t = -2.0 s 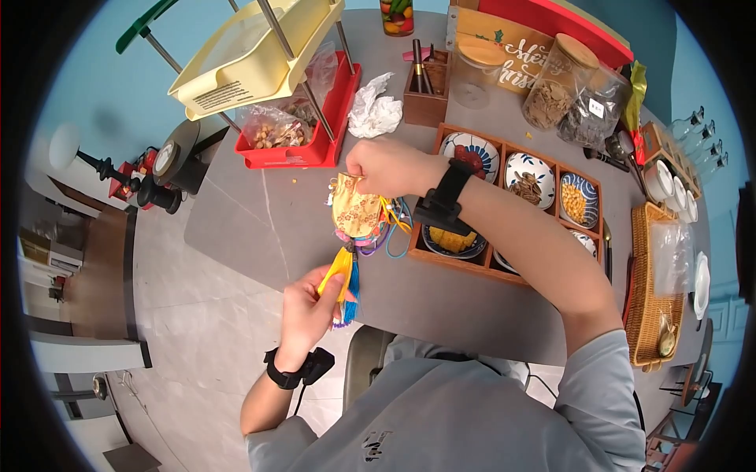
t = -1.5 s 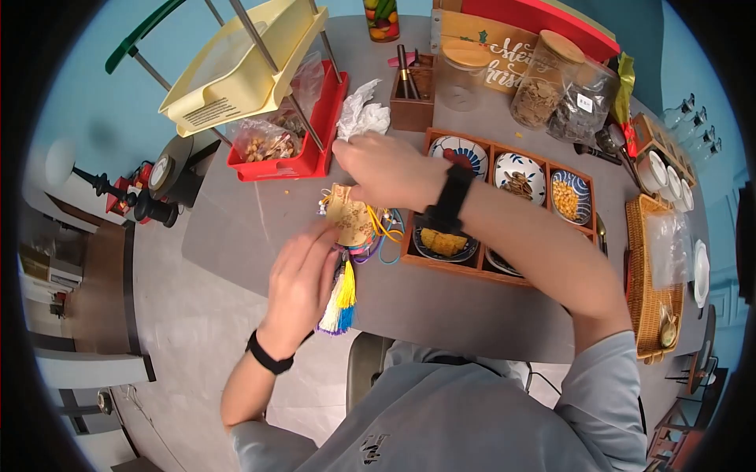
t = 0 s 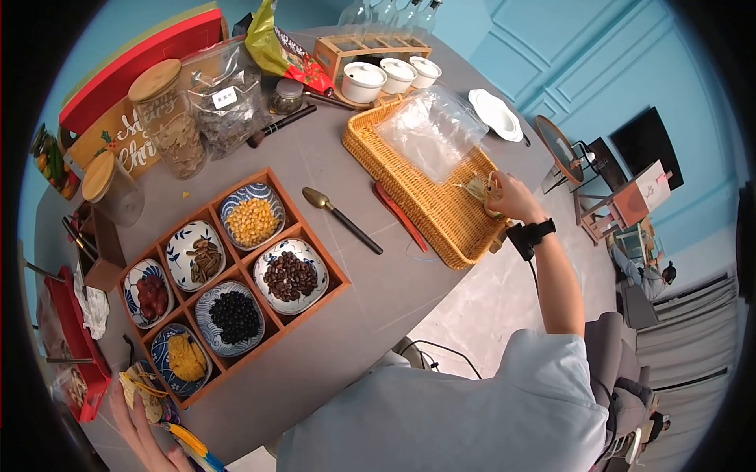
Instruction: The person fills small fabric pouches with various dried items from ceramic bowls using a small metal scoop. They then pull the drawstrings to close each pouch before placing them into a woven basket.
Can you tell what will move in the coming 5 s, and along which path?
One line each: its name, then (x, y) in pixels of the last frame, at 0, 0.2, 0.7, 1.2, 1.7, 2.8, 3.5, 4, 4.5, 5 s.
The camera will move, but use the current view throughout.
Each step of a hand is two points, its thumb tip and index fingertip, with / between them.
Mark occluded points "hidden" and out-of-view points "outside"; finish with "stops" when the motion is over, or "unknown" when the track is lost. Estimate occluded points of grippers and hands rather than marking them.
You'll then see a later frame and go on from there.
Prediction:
pale yellow pouch with cream tassel: (493, 196) (498, 190) (366, 352) (306, 382) (306, 391) (295, 383) (295, 387) (292, 397) (303, 405) (311, 393)
left hand: (178, 446)/(133, 388) (214, 446)/(179, 406) (332, 404)/(322, 382) (307, 407)/(298, 388) (299, 417)/(300, 408) (275, 408)/(277, 397) (280, 420)/(278, 411) (280, 424)/(278, 418) (290, 439)/(289, 431) (291, 431)/(292, 422)
right hand: (490, 202)/(493, 181) (491, 196)/(503, 167) (380, 365)/(374, 319) (320, 403)/(305, 369) (337, 397)/(337, 386) (332, 377)/(317, 375) (330, 383)/(328, 370) (332, 392)/(322, 383) (345, 407)/(318, 391) (380, 336)/(281, 364)

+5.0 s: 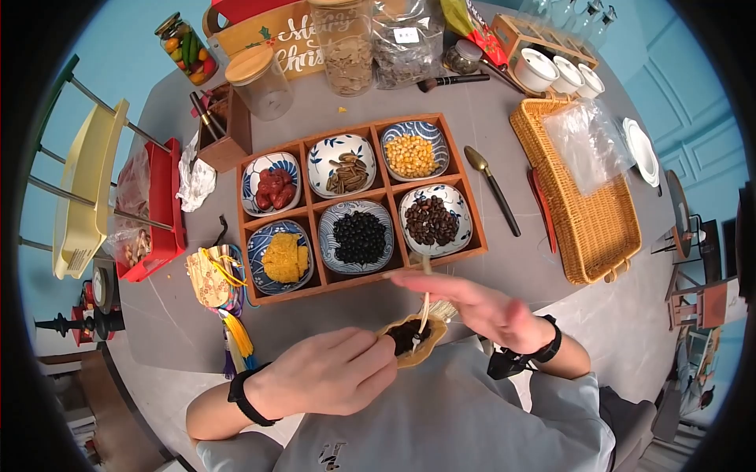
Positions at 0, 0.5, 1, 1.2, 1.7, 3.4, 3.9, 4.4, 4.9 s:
pale yellow pouch with cream tassel: (412, 339) (410, 322) (449, 320) (496, 302) (496, 223) (450, 211) (452, 208) (509, 252) (469, 222)
left hand: (368, 368)/(377, 360) (371, 359)/(386, 343) (442, 373)/(461, 359) (422, 375)/(434, 368) (311, 355)/(304, 342) (302, 367)/(292, 354) (304, 369)/(294, 357) (307, 363)/(300, 352) (310, 365)/(300, 353)
right hand: (535, 302)/(408, 297) (459, 371)/(464, 261) (412, 353)/(446, 267) (448, 327)/(488, 245) (498, 245)/(483, 197) (476, 215)/(449, 182) (479, 216)/(448, 182) (475, 266)/(496, 210) (482, 234)/(457, 189)

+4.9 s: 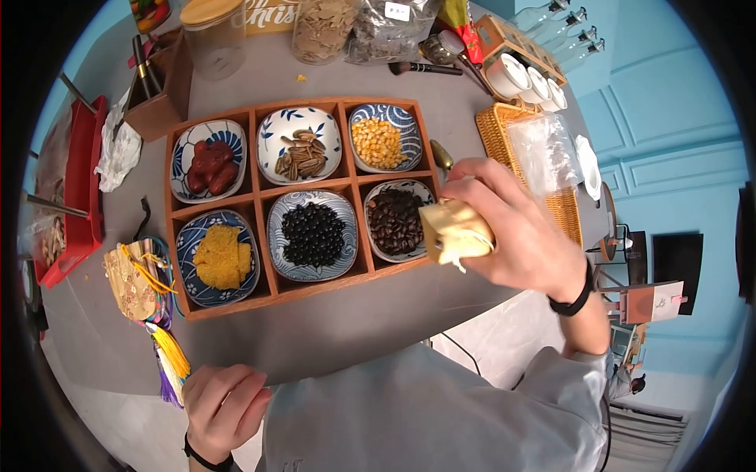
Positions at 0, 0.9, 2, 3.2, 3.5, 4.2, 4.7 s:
pale yellow pouch with cream tassel: (456, 231) (522, 298) (468, 232) (349, 377) (342, 392) (96, 377) (126, 286)
left hand: (268, 391)/(257, 381) (269, 397)/(258, 385) (275, 403)/(263, 390) (332, 400)/(334, 367) (329, 407)/(328, 381) (97, 401)/(106, 368) (140, 373)/(148, 356)
right hand: (464, 243)/(452, 195) (517, 304)/(524, 254) (466, 259)/(459, 200) (375, 435)/(386, 341) (348, 399)/(359, 389) (81, 355)/(96, 341) (122, 252)/(130, 229)

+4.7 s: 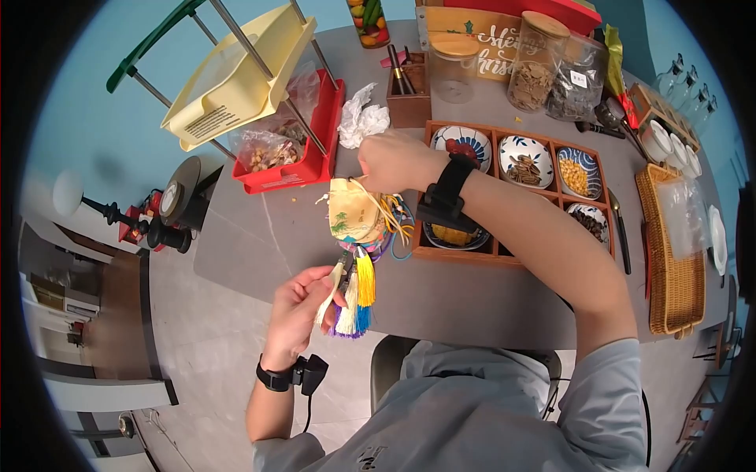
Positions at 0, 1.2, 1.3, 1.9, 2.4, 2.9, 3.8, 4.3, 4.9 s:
pale yellow pouch with cream tassel: (353, 212) (381, 208) (381, 208) (381, 208) (381, 208) (362, 206) (477, 306) (581, 355) (582, 359)
left hand: (328, 277)/(341, 272) (391, 214)/(394, 177) (392, 215)/(391, 178) (387, 221)/(392, 175) (346, 209)/(342, 222) (365, 209)/(365, 165) (482, 331)/(495, 320) (587, 384)/(614, 365) (588, 411)/(632, 300)
right hand: (364, 186)/(376, 175) (525, 337)/(528, 334) (526, 335)/(530, 332) (529, 330)/(532, 328) (558, 339)/(560, 337) (573, 326)/(576, 326) (603, 352)/(605, 341) (614, 376)/(618, 364) (618, 387)/(622, 375)

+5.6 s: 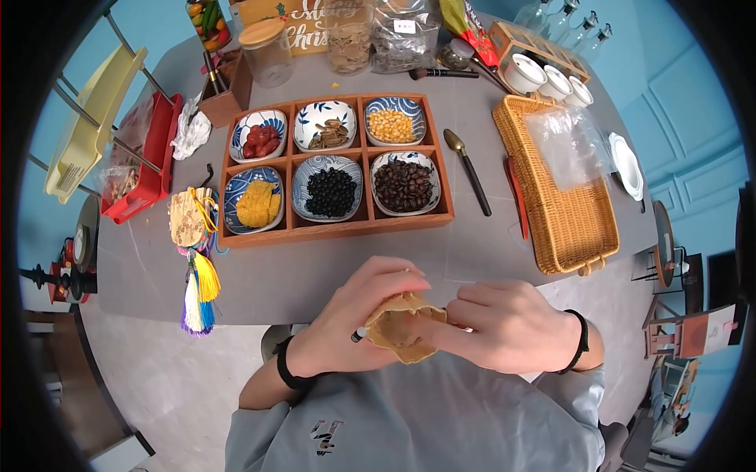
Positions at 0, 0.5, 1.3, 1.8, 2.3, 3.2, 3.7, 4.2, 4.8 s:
pale yellow pouch with cream tassel: (405, 327) (356, 304) (352, 292) (349, 286) (334, 268) (359, 237) (373, 251) (366, 284) (374, 295)
metal scoop with black handle: (468, 169) (467, 166) (463, 179) (450, 180) (452, 185) (464, 173) (435, 202) (512, 181) (471, 180)
left hand: (416, 343)/(426, 283) (402, 337)/(375, 255) (389, 309)/(340, 221) (386, 295)/(334, 212) (376, 268)/(329, 198) (373, 239)/(347, 169) (391, 261)/(352, 188) (395, 295)/(360, 231) (397, 319)/(366, 256)
right hand: (454, 340)/(420, 323) (483, 191)/(496, 176) (496, 193)/(495, 177) (472, 178)/(478, 172) (477, 182)/(476, 175) (508, 157)/(505, 150) (497, 206)/(494, 163) (555, 201)/(556, 182) (507, 202)/(503, 184)

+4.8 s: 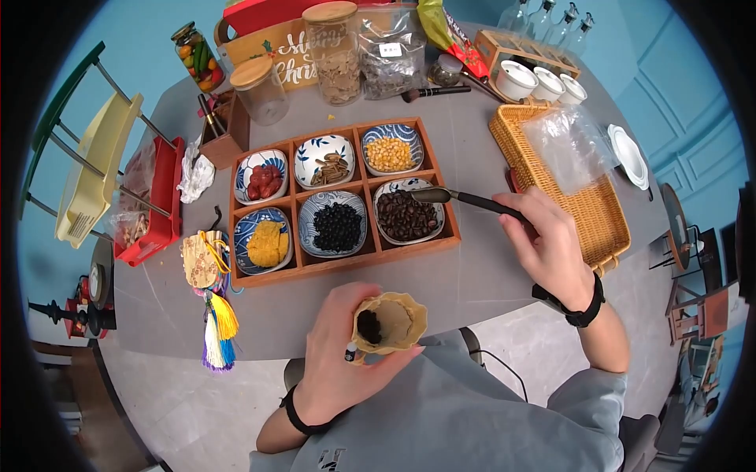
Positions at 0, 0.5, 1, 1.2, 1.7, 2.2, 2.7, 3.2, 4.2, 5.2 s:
pale yellow pouch with cream tassel: (387, 323) (376, 314) (376, 302) (376, 309) (376, 314) (369, 297) (358, 281) (359, 266) (351, 286) (343, 262)
metal scoop with black handle: (472, 201) (486, 222) (483, 239) (484, 242) (455, 183) (446, 201) (453, 210) (465, 199) (436, 173) (453, 190)
left hand: (410, 347)/(374, 290) (404, 342)/(364, 281) (402, 332)/(366, 266) (399, 335)/(368, 268) (398, 342)/(367, 277) (390, 329)/(359, 260) (382, 310)/(348, 242) (375, 301)/(346, 226) (372, 319)/(345, 243) (361, 300)/(335, 220)
right hand: (509, 220)/(502, 202) (507, 251)/(505, 240) (495, 269)/(495, 259) (498, 269)/(499, 260) (499, 206)/(489, 188) (481, 205)/(476, 196) (481, 213)/(478, 208) (504, 200)/(500, 193) (477, 188)/(463, 170) (490, 183)/(483, 184)

